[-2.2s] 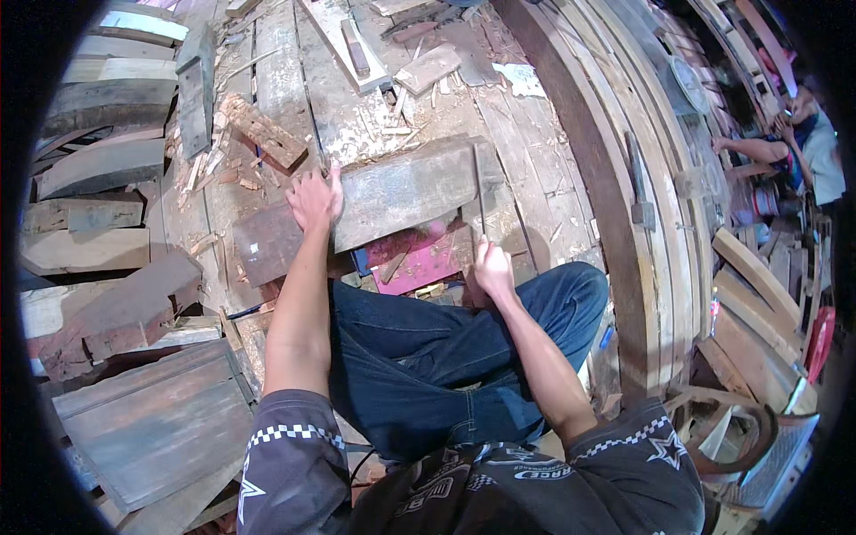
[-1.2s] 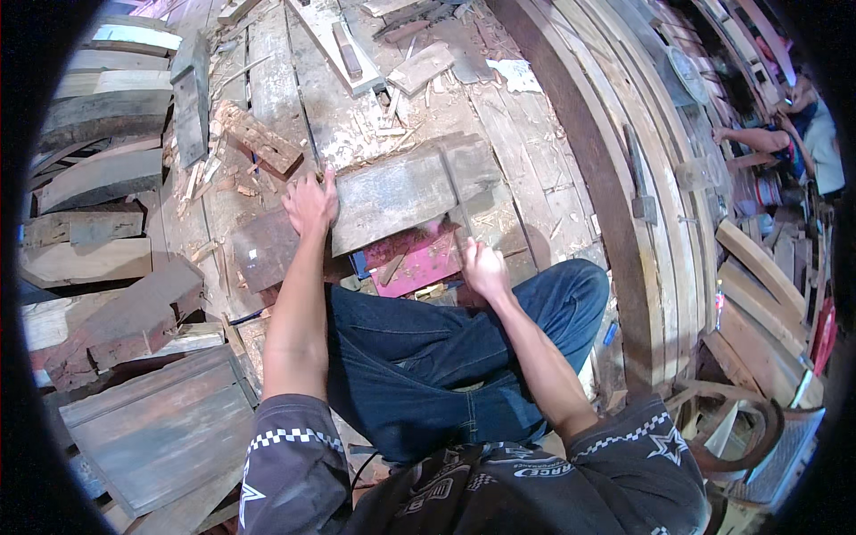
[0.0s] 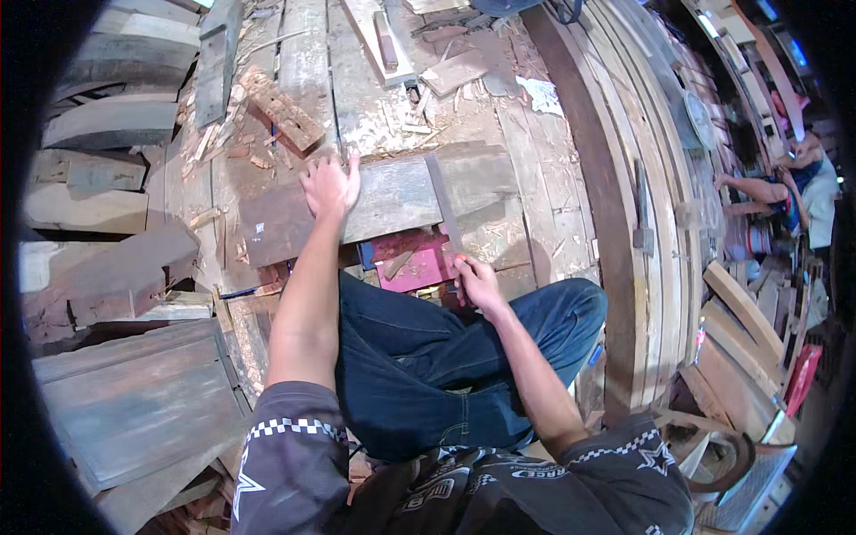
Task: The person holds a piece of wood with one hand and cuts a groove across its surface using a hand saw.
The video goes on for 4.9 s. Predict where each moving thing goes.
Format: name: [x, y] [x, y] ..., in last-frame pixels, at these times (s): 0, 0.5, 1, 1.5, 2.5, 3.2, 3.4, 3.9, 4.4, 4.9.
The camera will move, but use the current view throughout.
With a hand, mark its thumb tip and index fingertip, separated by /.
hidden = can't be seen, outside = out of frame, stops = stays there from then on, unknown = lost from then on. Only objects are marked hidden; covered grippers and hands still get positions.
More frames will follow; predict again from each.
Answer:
right hand: [455, 260]/[450, 269] [460, 262]/[470, 263] [450, 248]/[461, 250] [451, 253]/[457, 257] [443, 261]/[444, 267] [451, 257]/[456, 271] [447, 251]/[448, 261] [445, 248]/[445, 263] [436, 266]/[438, 277] [436, 258]/[434, 265]

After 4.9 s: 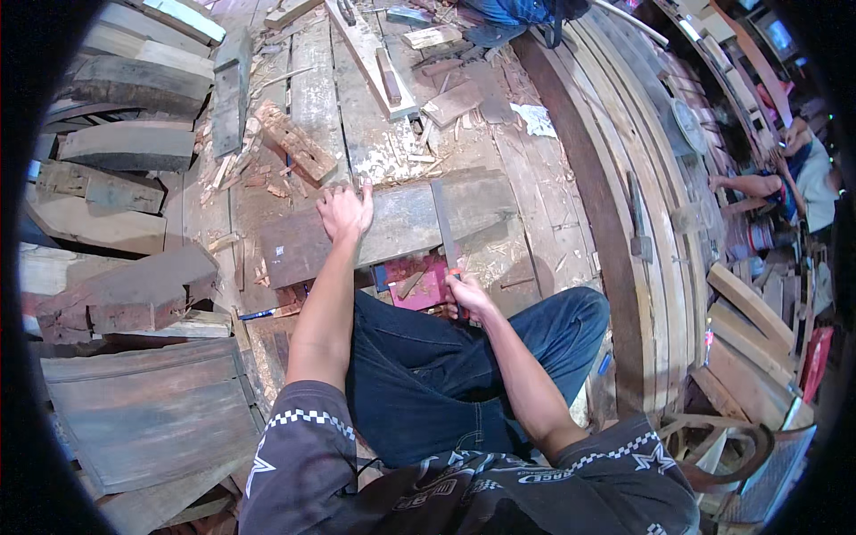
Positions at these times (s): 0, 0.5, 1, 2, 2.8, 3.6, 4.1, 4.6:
flat metal file with red and black handle: [448, 241] [448, 216] [450, 229] [453, 232] [463, 250] [459, 242] [455, 251] [457, 251]
right hand: [444, 278]/[443, 286] [449, 253]/[451, 264] [452, 266]/[453, 273] [456, 265]/[456, 275] [462, 291]/[460, 294] [462, 281]/[458, 295] [457, 290]/[454, 303] [459, 294]/[459, 301]

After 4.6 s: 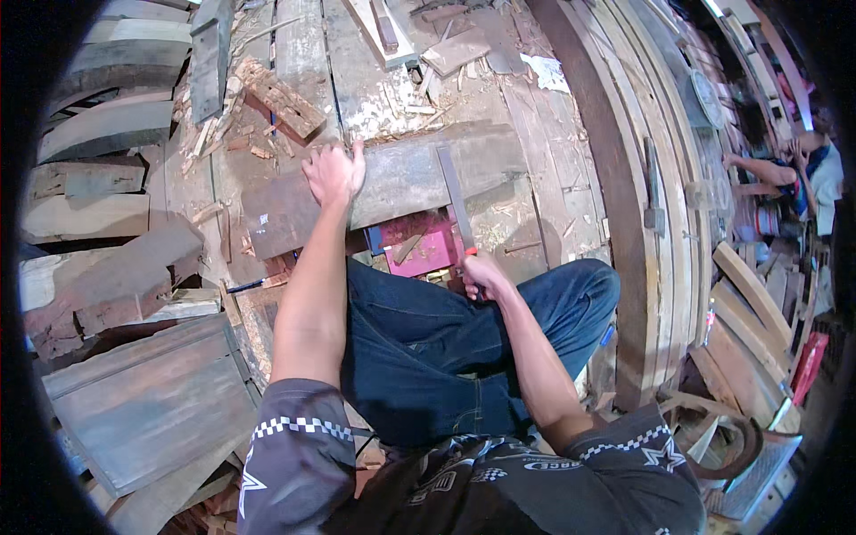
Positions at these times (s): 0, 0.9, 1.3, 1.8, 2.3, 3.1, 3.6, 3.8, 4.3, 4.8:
flat metal file with red and black handle: [460, 211] [453, 184] [456, 179] [460, 176] [465, 187] [467, 176] [508, 155] [503, 157] [507, 157] [494, 163]
right hand: [462, 258]/[462, 266] [457, 230]/[471, 225] [461, 220]/[470, 223] [460, 217]/[471, 215] [468, 228]/[478, 229] [467, 219]/[471, 222] [505, 180]/[498, 185] [497, 184]/[491, 191] [500, 183]/[495, 191] [488, 188]/[483, 191]

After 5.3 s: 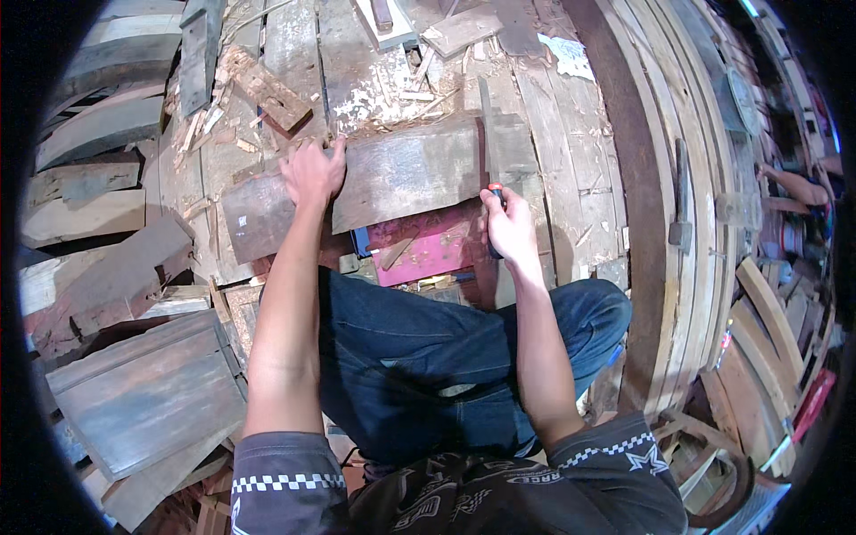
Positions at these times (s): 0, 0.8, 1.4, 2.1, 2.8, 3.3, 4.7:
flat metal file with red and black handle: [491, 159] [487, 161] [481, 162] [479, 164] [478, 164] [479, 164] [466, 156]
right hand: [483, 192]/[481, 196] [480, 196]/[481, 203] [476, 198]/[480, 206] [476, 199]/[481, 206] [476, 199]/[484, 204] [476, 199]/[486, 205] [477, 213]/[491, 200]

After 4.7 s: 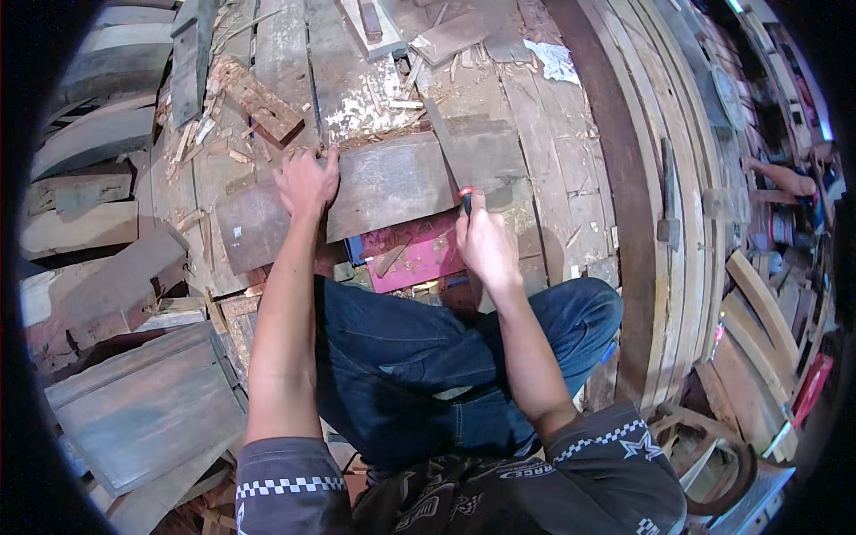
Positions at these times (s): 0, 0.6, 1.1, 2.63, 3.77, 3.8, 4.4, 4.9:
flat metal file with red and black handle: [453, 163] [468, 169] [472, 172] [493, 175] [483, 149] [478, 150] [488, 178] [497, 168]
right hand: [466, 218]/[479, 206] [481, 219]/[493, 202] [493, 222]/[503, 205] [510, 221]/[519, 212] [492, 199]/[504, 192] [489, 192]/[500, 187] [500, 227]/[514, 218] [507, 220]/[523, 214]

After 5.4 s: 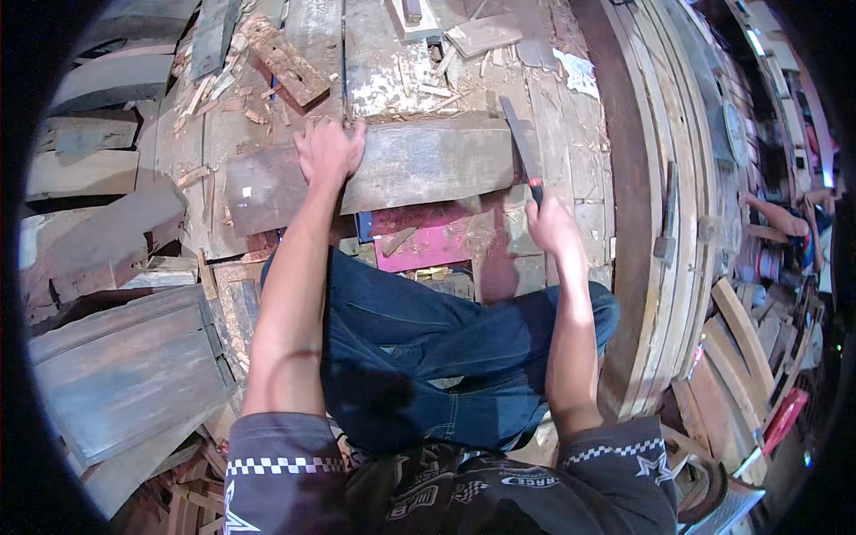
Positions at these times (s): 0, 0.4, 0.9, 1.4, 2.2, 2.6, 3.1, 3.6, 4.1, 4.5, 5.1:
flat metal file with red and black handle: [527, 159] [527, 183] [513, 174] [501, 161] [485, 175] [483, 180] [467, 173] [457, 161] [454, 150] [459, 163] [444, 145]
right hand: [531, 201]/[543, 196] [530, 233]/[544, 229] [515, 224]/[532, 219] [506, 210]/[522, 207] [489, 223]/[506, 222] [489, 234]/[506, 228] [473, 225]/[490, 222] [461, 209]/[475, 207] [456, 199]/[467, 198] [462, 213]/[478, 214] [449, 191]/[462, 193]

